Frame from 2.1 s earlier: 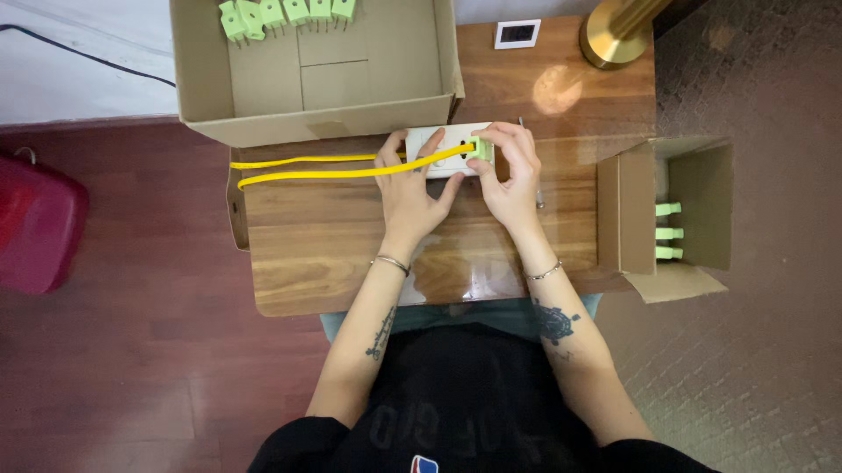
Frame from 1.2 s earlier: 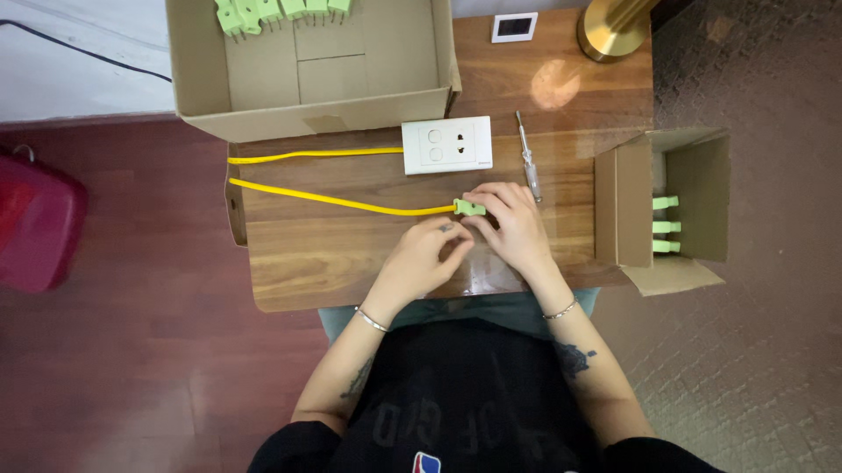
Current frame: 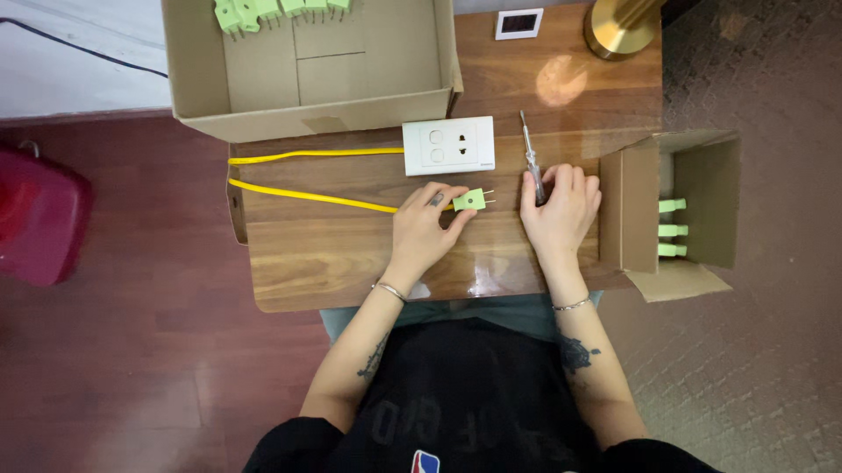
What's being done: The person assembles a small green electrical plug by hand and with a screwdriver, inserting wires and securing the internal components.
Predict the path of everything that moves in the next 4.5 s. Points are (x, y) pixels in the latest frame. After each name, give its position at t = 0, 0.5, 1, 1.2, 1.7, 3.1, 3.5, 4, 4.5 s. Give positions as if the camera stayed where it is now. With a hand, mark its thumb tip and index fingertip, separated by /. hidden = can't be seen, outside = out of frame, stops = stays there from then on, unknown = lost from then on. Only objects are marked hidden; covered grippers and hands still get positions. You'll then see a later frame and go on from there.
clear-handled screwdriver: (531, 158) (546, 167) (537, 181) (509, 183) (496, 185) (477, 201) (482, 206) (476, 197) (478, 196)
right hand: (526, 179)/(547, 185) (545, 174)/(562, 182) (534, 174)/(554, 172) (505, 175)/(526, 173) (486, 178)/(507, 166) (480, 197)/(458, 182) (460, 215)/(474, 195) (469, 211)/(466, 180) (479, 200)/(468, 190)

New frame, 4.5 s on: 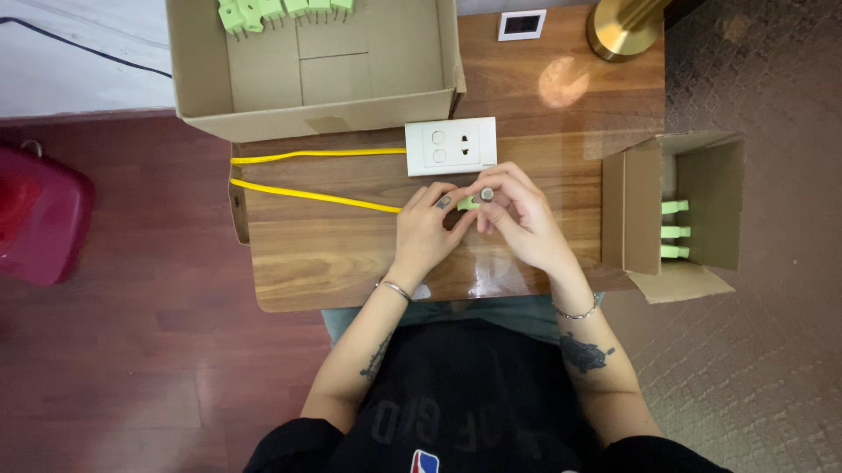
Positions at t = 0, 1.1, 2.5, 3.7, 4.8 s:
right hand: (483, 200)/(471, 190) (469, 213)/(484, 193) (469, 213)/(482, 182) (480, 193)/(473, 184) (476, 205)/(473, 174)

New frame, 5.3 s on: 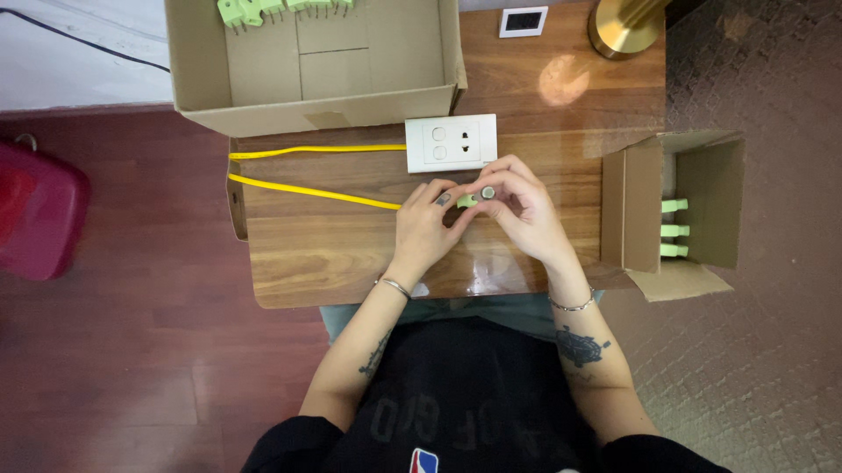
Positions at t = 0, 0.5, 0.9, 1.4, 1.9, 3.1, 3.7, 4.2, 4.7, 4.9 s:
green plug cover half: (468, 201) (468, 201) (472, 197) (474, 197) (474, 197) (472, 214) (472, 212) (472, 211) (484, 197) (490, 188)
clear-handled screwdriver: (484, 194) (483, 195) (491, 197) (552, 162) (535, 151) stops
brass plug pin: hidden hidden hidden (493, 200) (494, 200) hidden (492, 216) stops
left hand: (474, 210)/(471, 192) (474, 209)/(471, 192) (475, 210)/(472, 190) (476, 210)/(472, 190) (475, 210)/(470, 190) (468, 228)/(466, 205) (453, 223)/(450, 207) (451, 218)/(452, 216) stops
right hand: (472, 203)/(471, 188) (476, 201)/(477, 183) (478, 201)/(485, 185) (548, 166)/(562, 167) (540, 176)/(542, 170) (483, 211)/(482, 203) (474, 223)/(476, 203) (472, 225)/(475, 201) (484, 208)/(488, 184) (494, 197)/(494, 176)

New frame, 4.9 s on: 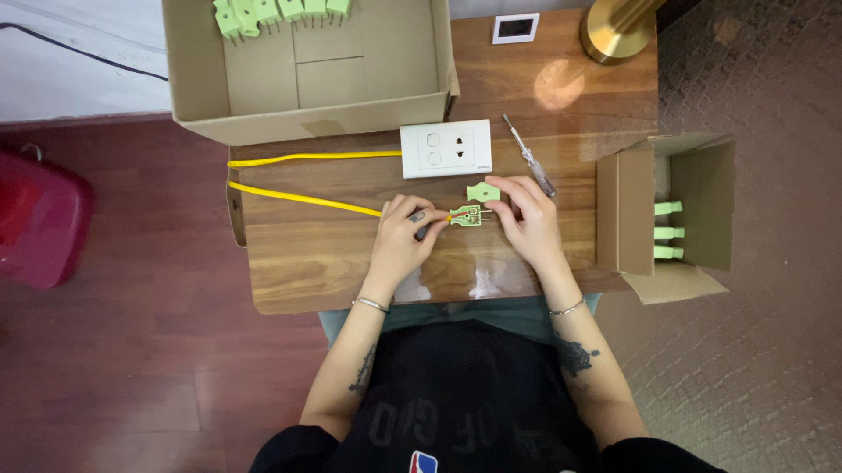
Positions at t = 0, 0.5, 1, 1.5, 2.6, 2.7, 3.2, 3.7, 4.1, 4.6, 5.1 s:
right hand: (488, 200)/(487, 180) (489, 197)/(479, 183) (490, 200)/(477, 190) (490, 197)/(479, 187) (486, 212)/(484, 211) (486, 211)/(484, 211) (493, 205)/(493, 203) (491, 213)/(490, 210) (486, 225)/(487, 219) (485, 223)/(486, 222) (494, 211)/(497, 212)

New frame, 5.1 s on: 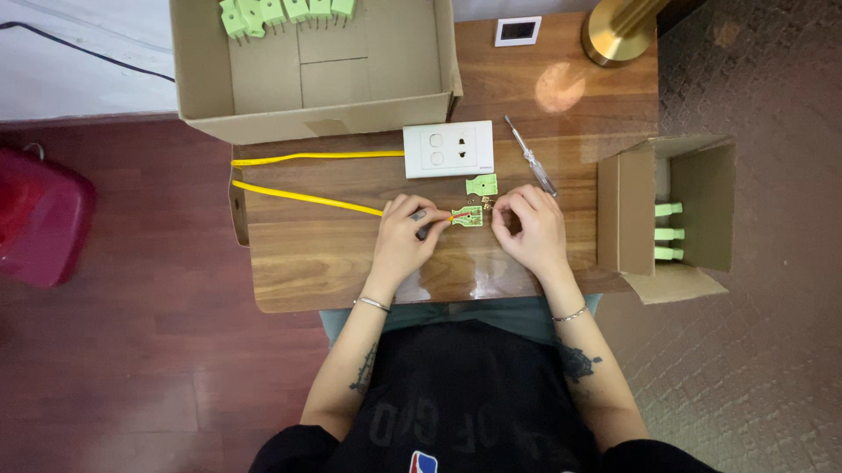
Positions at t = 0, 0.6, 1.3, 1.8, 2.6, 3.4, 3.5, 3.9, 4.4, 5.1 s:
left hand: (449, 222)/(448, 220) (444, 225)/(448, 222) (417, 210)/(428, 208) (443, 192)/(454, 191) (436, 197)/(441, 195) (469, 229)/(467, 209) stops
right hand: (495, 211)/(498, 212) (484, 223)/(488, 211) (480, 226)/(481, 208) (481, 227)/(482, 209) (479, 228)/(480, 209) (494, 216)/(494, 213) (494, 215)/(493, 212) (490, 218)/(491, 214) stops

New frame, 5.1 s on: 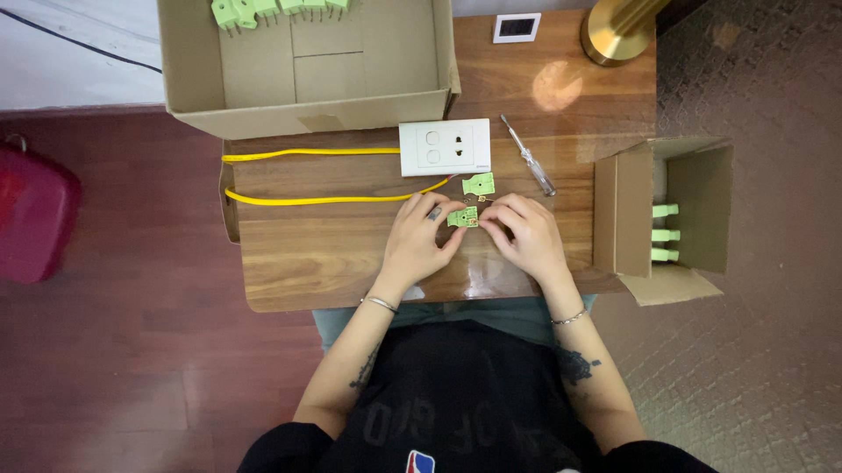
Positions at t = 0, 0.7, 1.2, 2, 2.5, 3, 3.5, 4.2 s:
right hand: (482, 220)/(483, 219) (485, 216)/(488, 213) (497, 206)/(498, 204) (488, 211)/(488, 211) (486, 212)/(488, 212) (493, 200)/(494, 187) (489, 202)/(494, 189) (503, 197)/(501, 179)

